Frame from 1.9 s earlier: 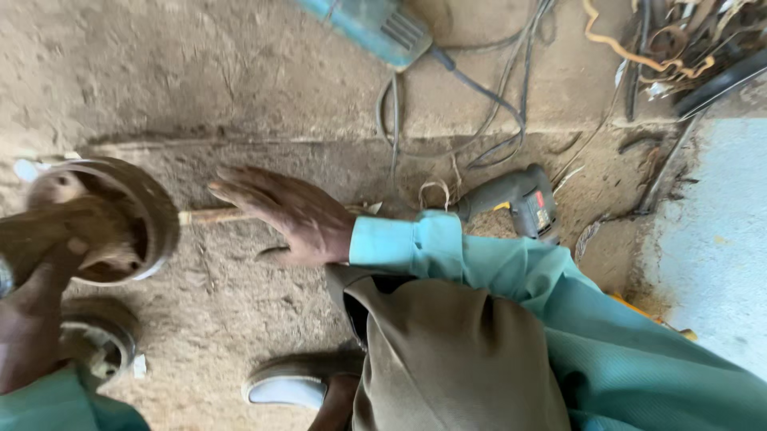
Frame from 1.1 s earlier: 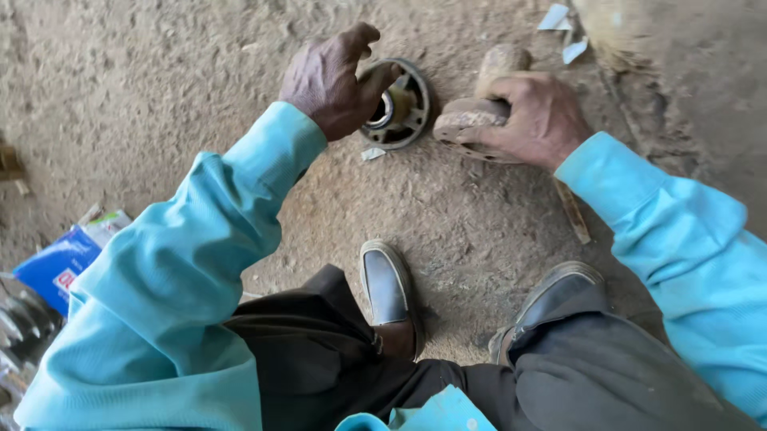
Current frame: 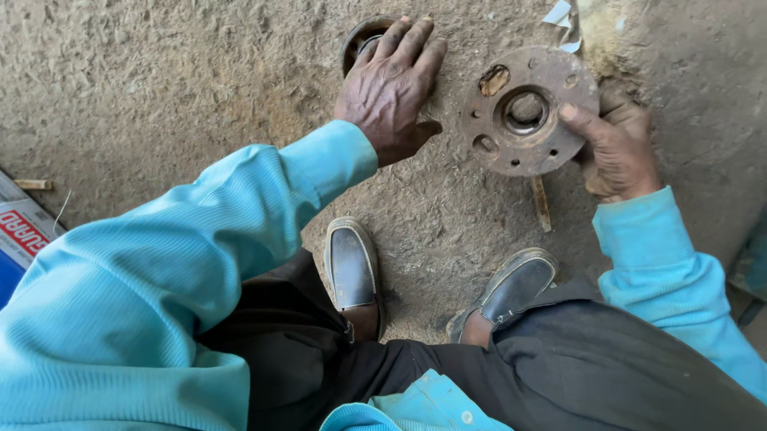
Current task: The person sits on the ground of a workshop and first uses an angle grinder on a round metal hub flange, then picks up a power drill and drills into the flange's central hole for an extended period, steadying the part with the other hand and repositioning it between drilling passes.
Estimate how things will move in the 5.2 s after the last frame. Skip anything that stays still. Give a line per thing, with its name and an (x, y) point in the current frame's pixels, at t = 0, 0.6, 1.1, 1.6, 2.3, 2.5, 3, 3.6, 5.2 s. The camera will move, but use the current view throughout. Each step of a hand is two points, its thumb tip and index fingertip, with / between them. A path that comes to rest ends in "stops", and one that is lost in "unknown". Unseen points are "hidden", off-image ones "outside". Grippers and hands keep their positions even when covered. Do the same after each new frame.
large rusty hub flange: (529, 111) (524, 131) (531, 128) (551, 126) stops
small dark slotted hub flange: (369, 46) (398, 54) (410, 67) (400, 136) (420, 231) (414, 213) (402, 193) (419, 171) (419, 171)
left hand: (434, 124)/(435, 27) (433, 91)/(432, 48) (404, 89)/(385, 46) (381, 155)/(397, 133) (408, 197)/(386, 178) (414, 202)/(392, 178) (421, 133)/(410, 155) (378, 115)/(375, 141) outside
right hand: (554, 102)/(554, 79) (599, 141)/(563, 123) (560, 52)/(547, 61) (575, 136)/(588, 116) (446, 243)/(443, 215) (427, 236)/(441, 212) (439, 200)/(435, 209) (461, 235)/(448, 215) outside

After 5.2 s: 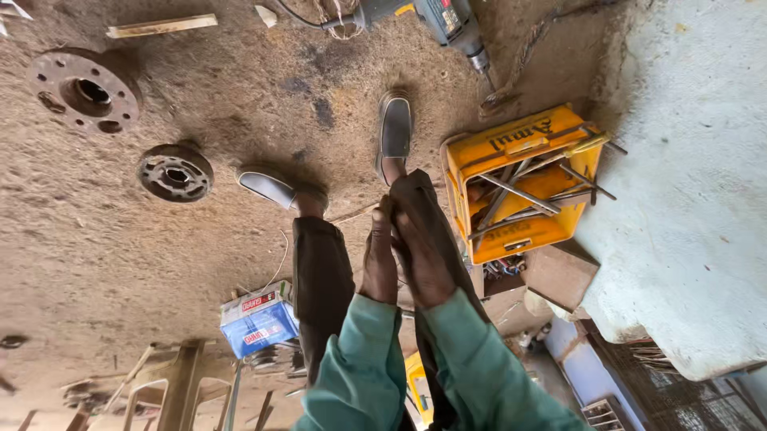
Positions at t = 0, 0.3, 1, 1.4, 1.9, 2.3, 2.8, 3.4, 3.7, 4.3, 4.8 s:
gray corded power drill: (443, 18) (443, 18) (436, 41) (458, 76) (485, 153) (534, 220) (524, 250) (492, 254) (357, 270) (274, 406) (254, 404)
left hand: (364, 222)/(361, 205) (436, 162)/(431, 161) (398, 44)/(381, 11) (449, 100)/(424, 69) (407, 39)/outside outside (327, 140)/(343, 121) (469, 316)/(447, 246) (508, 270)/(475, 207) outside/(368, 409) outside/(303, 430)
right hand: (418, 207)/(409, 186) (457, 205)/(456, 176) (423, 201)/(396, 193) (491, 88)/(448, 96) (525, 120)/(494, 109) (577, 211)/(533, 184) (581, 228)/(532, 193) (534, 244)/(495, 176) (353, 297)/(337, 212) outside/(209, 382) (175, 422)/(208, 371)

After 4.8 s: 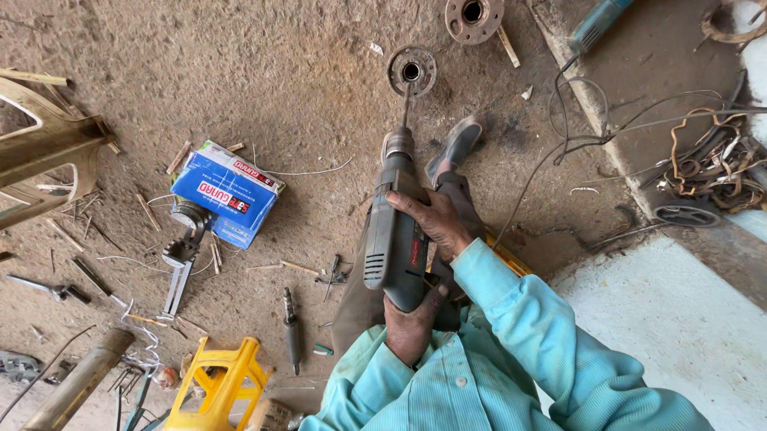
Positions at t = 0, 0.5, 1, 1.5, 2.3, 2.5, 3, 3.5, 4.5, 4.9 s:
gray corded power drill: (394, 237) (395, 185) (377, 161) (382, 166) (406, 126) (412, 120) (421, 121) (422, 121) (428, 94) (436, 97)
left hand: (445, 290)/(435, 274) (449, 229)/(434, 220) (421, 209)/(414, 201) (426, 204)/(413, 197) (446, 160)/(441, 162) (450, 149)/(444, 150) (461, 143)/(454, 145) (462, 142)/(454, 146) (463, 121)/(455, 130) (471, 123)/(458, 127)
right hand: (395, 200)/(390, 195) (394, 149)/(391, 156) (382, 128)/(381, 144) (383, 136)/(380, 150) (415, 87)/(403, 106) (417, 86)/(410, 100) (426, 82)/(417, 107) (426, 83)/(417, 112) (438, 63)/(418, 88) (445, 65)/(425, 94)

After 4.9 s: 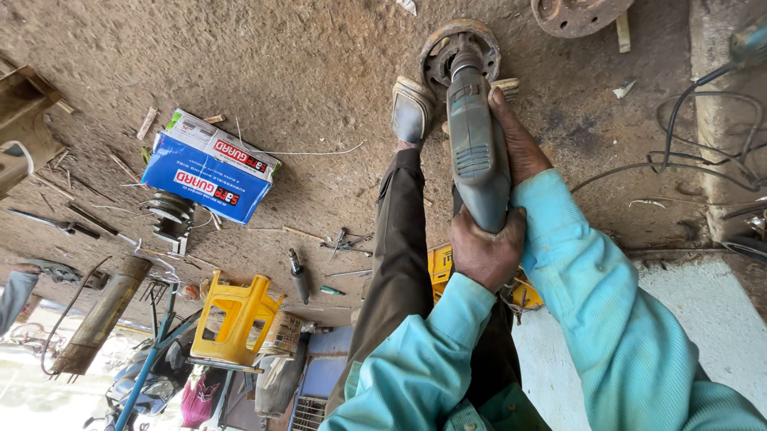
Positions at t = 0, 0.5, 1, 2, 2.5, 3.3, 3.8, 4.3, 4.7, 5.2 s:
gray corded power drill: (476, 141) (467, 150) (471, 144) (472, 128) (473, 131) (443, 192) (439, 182) (437, 164) (448, 170) (446, 173)
left hand: (520, 212)/(500, 198) (509, 227)/(497, 223) (510, 209)/(485, 194) (510, 196)/(492, 185) (516, 203)/(500, 191) (496, 253)/(490, 251) (492, 244)/(488, 244) (487, 219)/(480, 213) (494, 229)/(486, 225) (496, 235)/(489, 232)
right hand: (498, 93)/(460, 113) (491, 105)/(453, 120) (498, 87)/(455, 105) (495, 74)/(456, 97) (500, 80)/(457, 108) (458, 142)/(439, 156) (451, 135)/(436, 143) (450, 114)/(433, 127) (459, 119)/(434, 137) (461, 125)/(432, 140)

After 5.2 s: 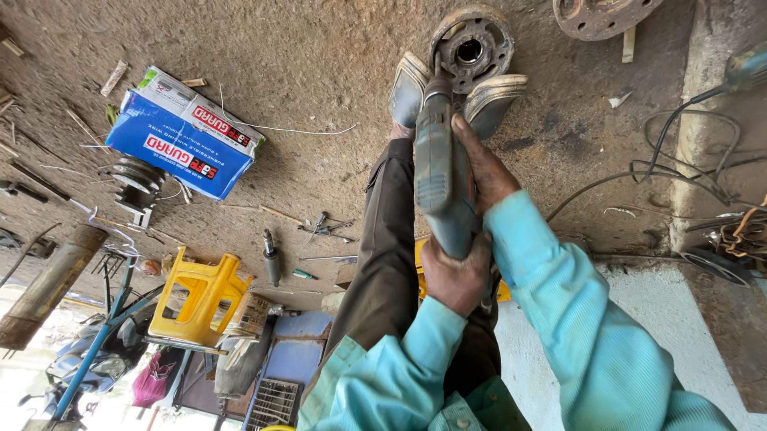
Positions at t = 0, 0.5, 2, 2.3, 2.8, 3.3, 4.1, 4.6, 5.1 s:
gray corded power drill: (442, 168) (443, 165) (437, 199) (448, 200) (455, 193) (465, 186) (470, 197) (478, 188) (477, 193)
left hand: (487, 235)/(480, 231) (485, 228)/(478, 226) (487, 263)/(483, 256) (488, 263)/(485, 259) (497, 253)/(493, 249) (502, 243)/(493, 237) (504, 251)/(493, 247) (512, 247)/(495, 234) (507, 253)/(492, 246)
right hand: (463, 119)/(430, 132) (461, 112)/(430, 127) (458, 145)/(441, 144) (469, 157)/(457, 150) (473, 149)/(451, 161) (485, 141)/(461, 156) (488, 150)/(462, 161) (505, 147)/(464, 160) (504, 150)/(462, 163)

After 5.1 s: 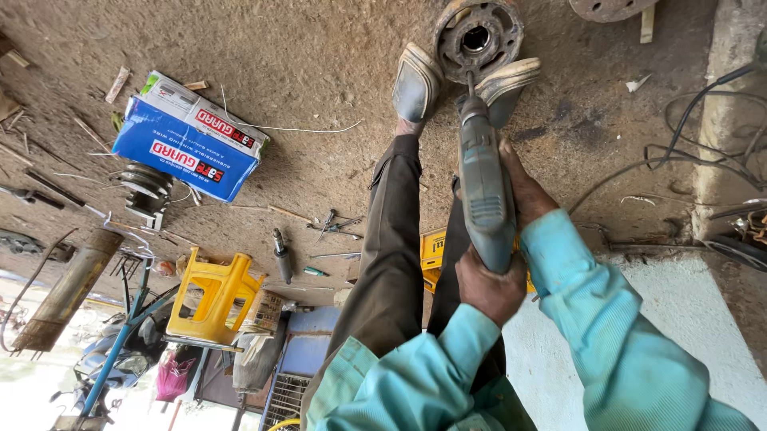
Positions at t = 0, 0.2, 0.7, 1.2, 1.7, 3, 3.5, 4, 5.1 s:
gray corded power drill: (485, 189) (475, 183) (464, 177) (475, 176) (479, 180) (390, 193) (383, 188) (398, 198) (390, 189)
left hand: (519, 251)/(503, 243) (513, 246)/(503, 241) (506, 235)/(500, 232) (509, 243)/(500, 238) (514, 244)/(506, 242) (446, 271)/(425, 246) (442, 264)/(412, 232) (453, 272)/(439, 255) (443, 266)/(437, 252)
right hand: (513, 143)/(469, 157) (497, 136)/(465, 149) (486, 130)/(460, 140) (498, 135)/(467, 146) (499, 134)/(463, 151) (481, 71)/(515, 53) (503, 43)/(511, 32) (507, 31)/(516, 13) (492, 80)/(521, 17)

